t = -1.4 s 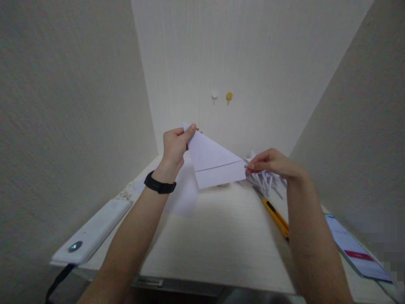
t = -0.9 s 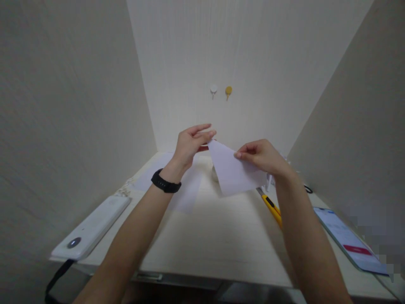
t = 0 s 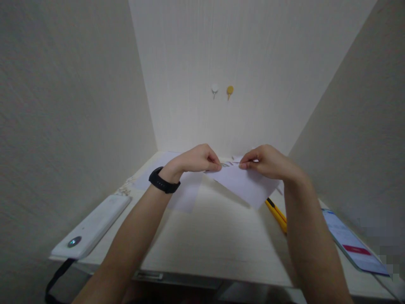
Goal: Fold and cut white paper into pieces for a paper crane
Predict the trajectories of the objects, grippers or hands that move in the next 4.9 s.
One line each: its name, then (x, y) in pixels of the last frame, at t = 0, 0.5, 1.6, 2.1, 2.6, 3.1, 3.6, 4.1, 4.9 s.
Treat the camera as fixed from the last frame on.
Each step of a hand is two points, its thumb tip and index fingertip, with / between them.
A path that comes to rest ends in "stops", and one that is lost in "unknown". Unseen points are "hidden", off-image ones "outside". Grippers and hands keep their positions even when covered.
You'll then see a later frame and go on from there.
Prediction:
folded white paper sheet: (246, 181) (256, 181) (233, 178) (240, 175) (258, 179) (238, 187) (221, 151) (223, 182) (227, 192)
left hand: (219, 170)/(219, 174) (205, 155)/(206, 158) (216, 162)/(214, 166) (222, 164)/(221, 168) (204, 168)/(205, 171) (237, 178)/(225, 181) (213, 149)/(213, 153) (210, 173)/(207, 178) (213, 188)/(211, 189)
right hand: (242, 166)/(239, 170) (252, 162)/(249, 167) (262, 167)/(260, 171) (250, 158)/(252, 165) (270, 157)/(273, 165) (242, 164)/(245, 170) (247, 144)/(246, 148) (228, 184)/(229, 182) (230, 190)/(228, 187)

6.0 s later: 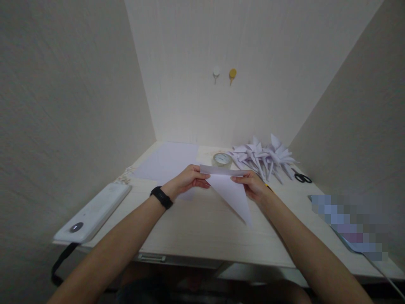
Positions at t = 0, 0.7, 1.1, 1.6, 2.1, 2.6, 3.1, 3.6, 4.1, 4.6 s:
folded white paper sheet: (228, 187) (222, 176) (207, 177) (220, 178) (221, 187) (220, 190) (218, 193) stops
left hand: (211, 178)/(212, 177) (213, 167)/(217, 170) (210, 163)/(203, 168) (220, 175)/(221, 177) (227, 184)/(224, 178) (228, 182)/(222, 183) (229, 184)/(227, 182) (228, 182)/(224, 181) (227, 179)/(221, 183) (227, 179)/(216, 186)
right hand: (232, 181)/(228, 175) (235, 178)/(229, 169) (219, 191)/(216, 174) (233, 173)/(230, 163) (232, 173)/(232, 170) (232, 171)/(233, 173) (234, 169)/(233, 174) (229, 170)/(232, 180) (229, 171)/(230, 178) (229, 170)/(227, 178)

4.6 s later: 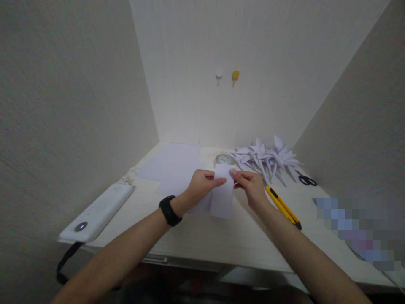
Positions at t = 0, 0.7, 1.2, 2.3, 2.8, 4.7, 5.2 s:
folded white paper sheet: (219, 193) (220, 198) (218, 194) (214, 190) (215, 189) (211, 186) (209, 185)
left hand: (230, 181)/(218, 187) (230, 185)/(221, 188) (227, 181)/(222, 183) (222, 172)/(213, 181) (223, 172)/(209, 181) (217, 174)/(206, 178) (214, 171)/(205, 176)
right hand: (231, 171)/(230, 179) (232, 172)/(231, 177) (227, 176)/(227, 180) (226, 177)/(223, 182) (224, 179)/(223, 184) (221, 183)/(222, 189) (217, 185)/(222, 193)

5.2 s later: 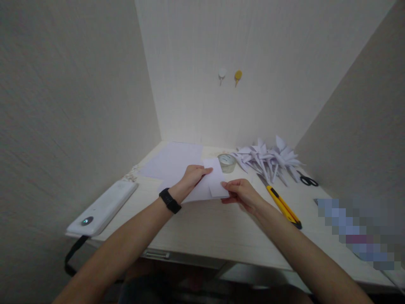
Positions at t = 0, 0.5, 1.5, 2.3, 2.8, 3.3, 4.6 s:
folded white paper sheet: (211, 183) (209, 182) (227, 187) (229, 206) (228, 192) (227, 204) (231, 207)
left hand: (215, 170)/(206, 175) (214, 166)/(203, 172) (217, 168)/(214, 173) (219, 188)/(219, 188) (219, 181)/(216, 184) (223, 189)/(219, 193) (220, 189)/(217, 192)
right hand: (219, 183)/(223, 191) (219, 187)/(221, 190) (232, 176)/(233, 175) (237, 191)/(235, 192) (231, 178)/(231, 180) (226, 186)/(228, 187) (231, 191)/(231, 192)

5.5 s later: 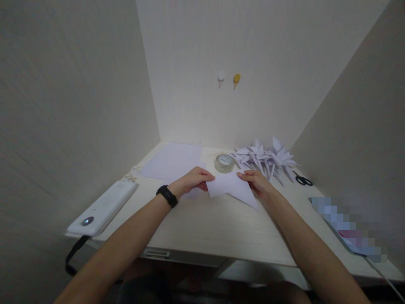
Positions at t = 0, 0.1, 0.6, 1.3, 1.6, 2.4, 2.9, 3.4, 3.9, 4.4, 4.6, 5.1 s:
folded white paper sheet: (232, 186) (235, 186) (233, 190) (233, 194) (231, 190) (232, 199) (238, 214) (227, 201) (222, 199) stops
yellow utility knife: hidden hidden hidden (273, 192) (281, 197) (262, 218) (261, 219) (265, 225) (261, 224) (259, 226) stops
left hand: (217, 180)/(214, 183) (217, 181)/(213, 185) (222, 179)/(218, 187) (230, 195)/(230, 191) (230, 209)/(229, 190) (240, 220)/(233, 200) (237, 223)/(242, 204) (224, 200)/(222, 187) (233, 210)/(240, 200) (237, 217)/(243, 204) (239, 218)/(244, 204) (237, 214)/(242, 200)
right hand: (236, 176)/(240, 179) (239, 175)/(243, 177) (239, 177)/(243, 183) (269, 191)/(278, 190) (277, 196)/(281, 197) (255, 214)/(253, 207) (254, 214)/(248, 207) (259, 221)/(253, 213) (264, 221)/(254, 212) (260, 223)/(250, 214) (261, 224)/(250, 216) (249, 221)/(245, 213)

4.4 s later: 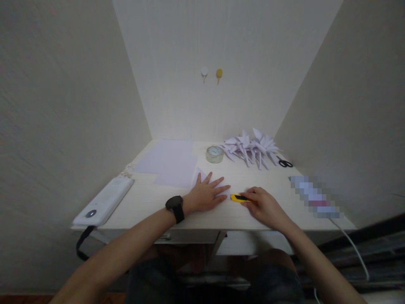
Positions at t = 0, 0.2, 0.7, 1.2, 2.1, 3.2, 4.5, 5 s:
folded white paper sheet: (209, 185) (209, 185) (211, 185) (215, 188) (214, 189) (207, 184) (214, 176) (217, 184)
yellow utility knife: (240, 198) (240, 199) (241, 198) (240, 198) (240, 199) (241, 191) (240, 185) (241, 191)
left hand: (226, 198)/(231, 187) (228, 199)/(232, 187) (225, 196)/(230, 185) (218, 192)/(220, 181) (218, 193)/(220, 181) (207, 199)/(205, 201) (209, 178)/(207, 176) (230, 194)/(226, 203)
right hand: (246, 201)/(238, 195) (246, 202)/(237, 196) (237, 200)/(233, 195) (236, 200)/(232, 195) (238, 201)/(231, 197) (241, 194)/(235, 190) (238, 187)/(237, 183) (238, 192)/(235, 189)

